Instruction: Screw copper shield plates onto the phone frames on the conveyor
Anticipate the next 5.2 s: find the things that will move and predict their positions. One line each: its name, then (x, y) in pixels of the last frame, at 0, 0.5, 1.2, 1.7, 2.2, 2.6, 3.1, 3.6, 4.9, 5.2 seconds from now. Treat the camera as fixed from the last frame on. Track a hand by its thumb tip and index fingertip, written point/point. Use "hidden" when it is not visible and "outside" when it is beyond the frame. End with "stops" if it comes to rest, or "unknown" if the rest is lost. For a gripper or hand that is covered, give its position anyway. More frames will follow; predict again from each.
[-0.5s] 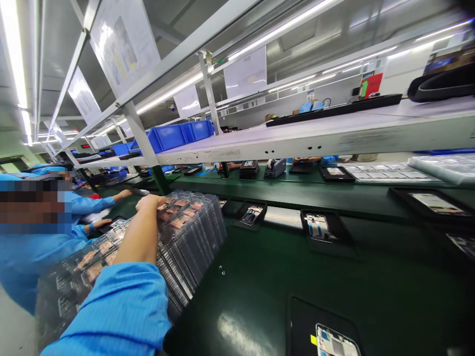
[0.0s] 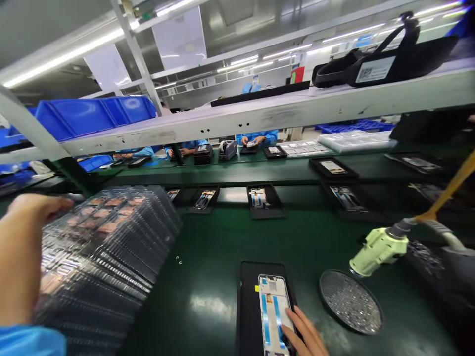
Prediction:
black tray with phone frame: (258, 255) (270, 322) (276, 316) stops
copper shield plate: hidden (211, 287) (283, 271) (282, 263) (282, 274) (276, 291) (275, 268) (277, 294) (286, 289) (286, 289)

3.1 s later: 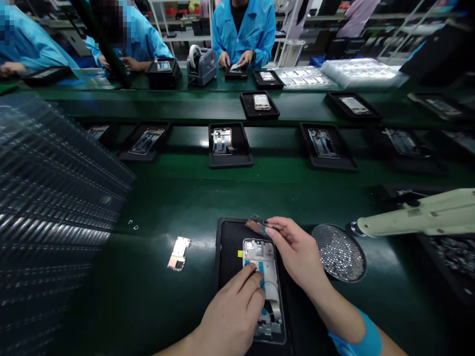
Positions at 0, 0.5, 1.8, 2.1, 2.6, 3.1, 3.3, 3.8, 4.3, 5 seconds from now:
pale green electric screwdriver: (419, 217) (419, 217) (419, 217) (441, 208) (424, 244) (416, 242) (416, 240) (310, 238) (299, 237) (314, 235)
copper shield plate: (257, 225) (256, 253) (267, 246) stops
left hand: (257, 298)/(263, 293) (257, 298)/(264, 293) (252, 256)/(257, 242) (251, 254)/(257, 240) (271, 282)/(283, 261) (268, 280)/(282, 261) (268, 281)/(282, 263) (281, 292)/(285, 274) (282, 294)/(284, 275) (277, 347)/(279, 314)
right hand: (267, 230)/(263, 227) (268, 252)/(259, 253) (353, 254)/(406, 244) (369, 199)/(382, 189) (352, 226)/(370, 218) (349, 224)/(364, 220) (351, 224)/(366, 220) (272, 231)/(285, 216) (265, 230)/(277, 216) (276, 227)/(288, 215)

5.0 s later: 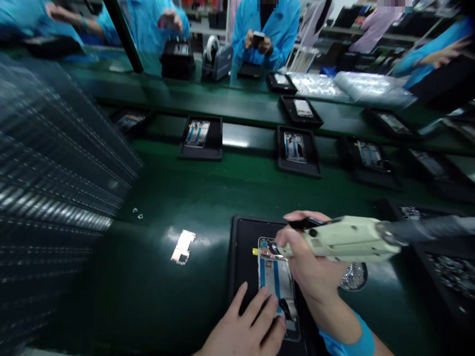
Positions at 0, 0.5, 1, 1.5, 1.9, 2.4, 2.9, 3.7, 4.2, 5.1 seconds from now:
pale green electric screwdriver: (341, 239) outside outside (465, 275) (433, 228) stops
black tray with phone frame: (267, 287) (255, 171) (248, 134) stops
black tray with phone frame: (202, 136) (202, 136) (193, 135) (230, 207) (266, 282) (269, 298) (280, 293) stops
copper shield plate: (270, 248) (256, 155) (212, 123) stops
copper shield plate: (183, 247) (183, 247) (183, 247) (183, 247) (183, 247) (195, 238) (286, 231) (257, 249) stops
left hand: (277, 346)/(280, 314) (246, 200)/(255, 190) (194, 158)/(193, 154) (226, 257)/(235, 255) (228, 310)/(225, 307) (183, 255)/(189, 249) (254, 243)/(252, 234) (244, 269)/(245, 234) (243, 267)/(245, 235) (265, 305)/(268, 272)
right hand: (292, 228)/(306, 218) (352, 236)/(365, 229) (360, 236)/(368, 226) (363, 263)/(384, 244) (288, 317)/(284, 289) (310, 328)/(302, 308) (300, 239)/(289, 237) (273, 251)/(261, 246) (273, 251)/(259, 248) (280, 266)/(261, 238)

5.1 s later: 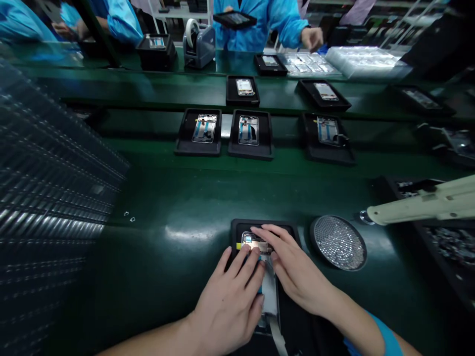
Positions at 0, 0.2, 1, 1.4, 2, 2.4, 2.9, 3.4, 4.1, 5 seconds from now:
pale green electric screwdriver: (427, 204) (427, 204) (446, 222) (440, 229) (448, 230) (343, 233) (315, 225) (317, 226) (440, 245) outside
black tray with phone frame: (267, 285) (267, 285) (267, 285) (267, 285) (267, 285) (267, 285) (267, 285) (267, 285) (287, 280) (257, 129)
black tray with phone frame: (251, 133) (251, 133) (251, 133) (251, 133) (251, 133) (251, 133) (251, 133) (251, 133) (251, 133) (207, 125)
copper shield plate: (257, 243) (255, 243) (270, 237) (270, 237) (270, 237) (270, 237) (270, 237) (270, 237) (270, 237) (249, 116)
left hand: (264, 297)/(266, 264) (265, 299)/(265, 266) (273, 267)/(278, 239) (275, 268)/(279, 237) (272, 271)/(279, 242) (278, 277)/(277, 242) (282, 278)/(278, 239) (282, 281)/(278, 241) (249, 299)/(241, 284) (238, 135)/(227, 134)
right hand: (277, 256)/(256, 231) (274, 257)/(253, 233) (377, 205)/(384, 194) (382, 213)/(397, 206) (395, 214)/(408, 208) (305, 224)/(314, 207) (285, 220)/(293, 206) (284, 220)/(292, 205) (362, 225)/(368, 206) (386, 229)/(387, 218)

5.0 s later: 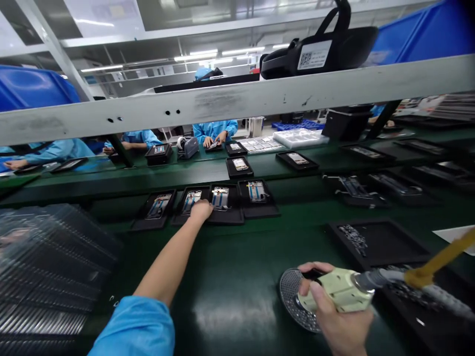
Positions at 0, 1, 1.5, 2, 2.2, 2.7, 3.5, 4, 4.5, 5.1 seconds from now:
pale green electric screwdriver: (338, 291) hidden hidden (318, 261) stops
black tray with phone frame: (190, 205) (208, 330) (233, 322) (242, 351) (246, 353) stops
copper shield plate: hidden hidden hidden outside (68, 265) (268, 288) (261, 282) (246, 296) (239, 310) (241, 309)
left hand: (216, 206)/(208, 206) outside outside outside (38, 302)/(59, 258) (228, 294)/(230, 285) (246, 319)/(252, 309) (239, 339)/(248, 339) outside outside/(251, 333)

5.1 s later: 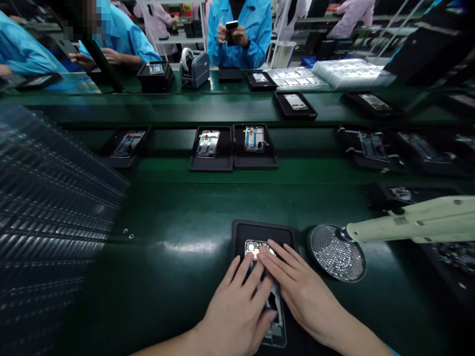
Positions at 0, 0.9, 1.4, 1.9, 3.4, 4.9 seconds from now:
pale green electric screwdriver: (416, 222) (416, 222) (421, 222) (422, 216) (361, 245) (449, 278)
black tray with phone frame: (266, 287) (266, 287) (266, 287) (266, 287) (266, 287) (275, 278)
copper shield plate: (258, 250) (271, 249) (271, 249) (271, 249) (271, 249) (268, 242)
left hand: (273, 310)/(274, 273) (265, 282)/(265, 255) (275, 274)/(274, 248) (277, 278)/(276, 249) (292, 304)/(291, 273) (271, 337)/(278, 307)
right hand: (285, 276)/(258, 254) (295, 259)/(284, 234) (371, 207)/(385, 199) (371, 202)/(387, 201) (321, 232)/(343, 223) (372, 252)/(389, 235)

